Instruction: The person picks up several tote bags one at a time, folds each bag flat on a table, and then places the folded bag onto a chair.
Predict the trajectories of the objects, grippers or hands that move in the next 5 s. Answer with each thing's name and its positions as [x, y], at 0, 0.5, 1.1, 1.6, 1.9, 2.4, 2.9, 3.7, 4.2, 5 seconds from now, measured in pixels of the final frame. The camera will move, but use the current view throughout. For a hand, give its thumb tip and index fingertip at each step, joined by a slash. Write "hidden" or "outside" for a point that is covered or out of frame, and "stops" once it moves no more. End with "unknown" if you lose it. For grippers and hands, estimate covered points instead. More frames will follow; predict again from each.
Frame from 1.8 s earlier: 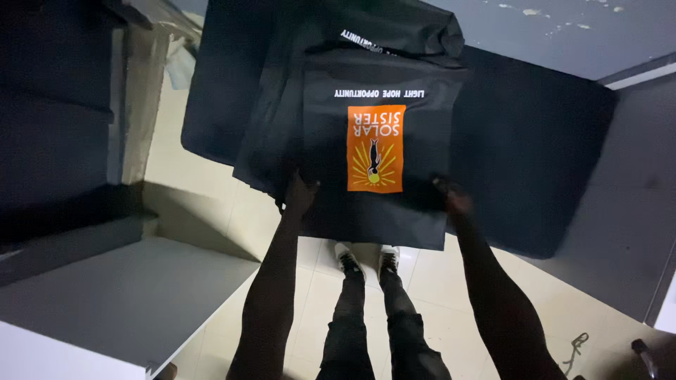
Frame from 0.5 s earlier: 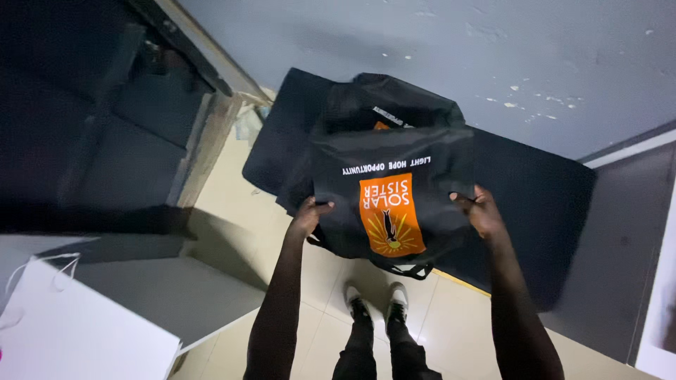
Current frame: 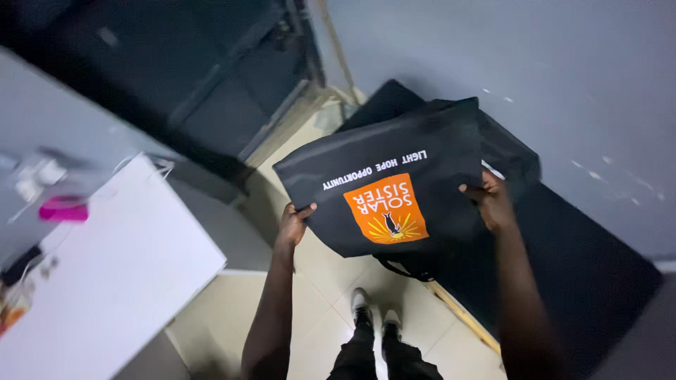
black tote bag with orange logo: [386, 192] [260, 240] [134, 304] [136, 299] [131, 291] [117, 299] [118, 303] [87, 298] [125, 287] [117, 289]
left hand: [317, 205]/[314, 193] [197, 280]/[196, 279] [130, 363]/[136, 359] outside/[135, 375] outside outside outside [63, 351]/[52, 354] [150, 318]/[144, 303] [120, 311]/[99, 303]
right hand: [456, 184]/[459, 169] [307, 189]/[309, 179] [105, 252]/[89, 239] [95, 310]/[93, 288] [128, 312]/[123, 287] [129, 311]/[116, 291] [131, 324]/[118, 305] [125, 304]/[117, 291] [187, 259]/[195, 255] [170, 258]/[168, 249]

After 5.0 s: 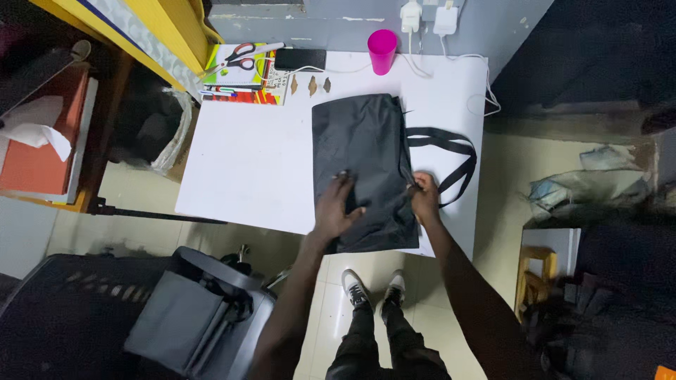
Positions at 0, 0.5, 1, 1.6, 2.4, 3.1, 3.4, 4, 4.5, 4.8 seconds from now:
left hand: [368, 209]/[356, 180] [363, 208]/[347, 179] [322, 218]/[332, 192] [323, 239]/[337, 202] [316, 204]/[312, 214] [326, 191]/[323, 186] [326, 195]/[323, 191] [327, 174]/[303, 161] [350, 177]/[333, 157] [353, 179]/[332, 157]
right hand: [410, 183]/[415, 173] [386, 179]/[392, 159] [425, 197]/[405, 176] [427, 207]/[411, 191] [401, 230]/[399, 214] [403, 158]/[425, 145] [387, 151]/[400, 127] [382, 150]/[395, 144] [358, 174]/[370, 148] [356, 175]/[367, 145]

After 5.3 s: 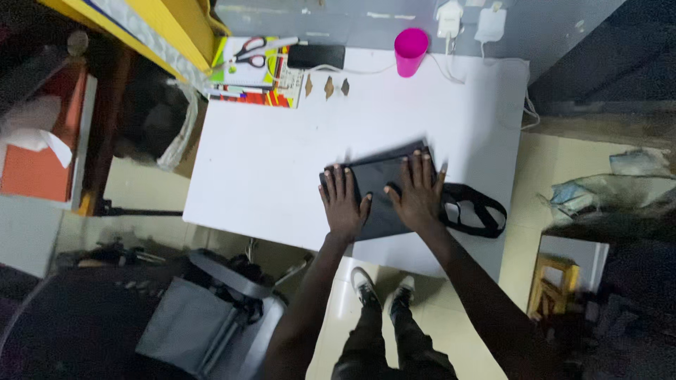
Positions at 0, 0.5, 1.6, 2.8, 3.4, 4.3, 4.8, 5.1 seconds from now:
black tote bag with orange logo: [379, 193] [379, 194] [325, 269] [198, 310] stops
left hand: [372, 195]/[349, 170] [357, 199]/[332, 176] [271, 265]/[279, 264] [189, 321]/[164, 319] [198, 318]/[171, 315] [334, 360]/[336, 350] outside outside
right hand: [385, 187]/[404, 160] [398, 190]/[417, 162] [329, 264]/[354, 243] [206, 306]/[195, 279] [204, 306]/[195, 282] [350, 362]/[355, 355] outside outside

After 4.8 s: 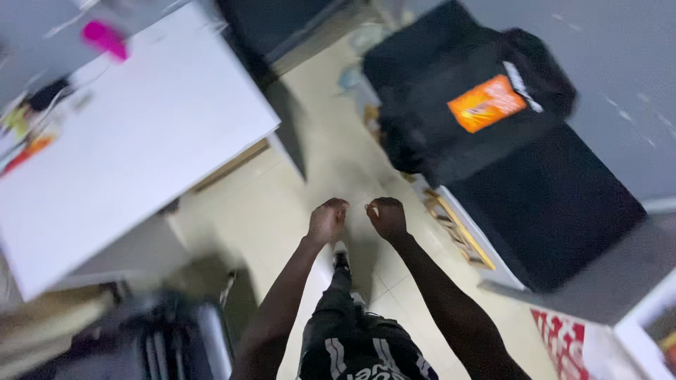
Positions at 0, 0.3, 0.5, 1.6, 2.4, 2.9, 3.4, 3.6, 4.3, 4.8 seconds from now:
black tote bag with orange logo: [484, 106] [484, 106] [484, 106] [470, 121] [456, 145] [499, 119] [501, 103] [484, 88] [347, 107] [236, 130]
left hand: [345, 208]/[343, 213] [397, 170]/[399, 172] [418, 160]/[421, 158] [437, 107]/[441, 85] [436, 115]/[425, 113] [479, 65]/[469, 67] [473, 42]/[467, 32] [459, 24]/[448, 16] [250, 85]/[261, 98] [156, 173]/[167, 173]
right hand: [364, 204]/[369, 208] [427, 192]/[427, 199] [446, 194]/[446, 199] [487, 148]/[499, 154] [496, 175]/[492, 179] [564, 146]/[564, 148] [600, 89]/[602, 94] [570, 79]/[577, 89] [393, 44]/[401, 58] [250, 53]/[249, 46]

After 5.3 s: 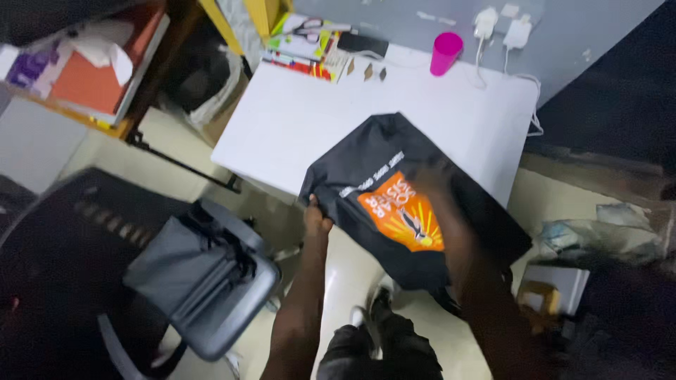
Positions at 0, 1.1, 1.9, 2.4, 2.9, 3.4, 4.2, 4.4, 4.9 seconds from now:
black tote bag with orange logo: [404, 211] [392, 166] [428, 174] [368, 155] [376, 157] [388, 152] [398, 158] [398, 160] [398, 170]
left hand: [313, 184]/[313, 190] [290, 173]/[287, 175] [335, 172]/[336, 173] [273, 176]/[270, 166] [325, 172]/[333, 150] [394, 189]/[412, 182] [376, 179]/[382, 163] [341, 188]/[359, 167] [350, 189]/[358, 184]
right hand: [401, 171]/[421, 163] [406, 184]/[435, 161] [456, 200]/[474, 172] [387, 179]/[400, 149] [362, 185]/[372, 162] [408, 186]/[415, 171] [434, 193]/[424, 179] [438, 195]/[428, 179] [442, 223]/[427, 192]

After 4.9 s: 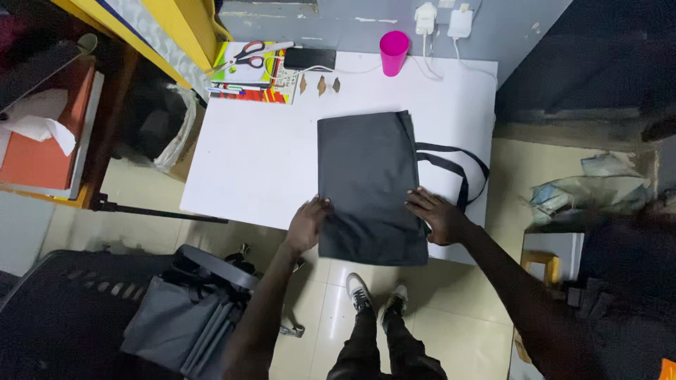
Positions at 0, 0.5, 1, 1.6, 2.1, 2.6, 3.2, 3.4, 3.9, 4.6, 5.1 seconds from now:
black tote bag with orange logo: [371, 188] [365, 169] [372, 183] [368, 183] [364, 187] [363, 183] [357, 209] [354, 223] [349, 249] [176, 315] [172, 308]
left hand: [327, 220]/[335, 211] [332, 211]/[330, 198] [330, 203]/[322, 196] [336, 210]/[315, 178] [353, 186]/[328, 165] [343, 185]/[318, 165] [316, 203]/[309, 202] [311, 218]/[306, 215] [309, 250]/[309, 248] [155, 341]/[138, 349] [183, 329]/[144, 320]
right hand: [428, 231]/[405, 203] [412, 196]/[409, 192] [411, 179]/[413, 180] [379, 177]/[386, 153] [375, 182]/[367, 151] [380, 179]/[386, 158] [389, 191]/[402, 202] [383, 203]/[400, 210] [377, 227]/[396, 227] [196, 282]/[200, 265] [195, 308]/[180, 276]

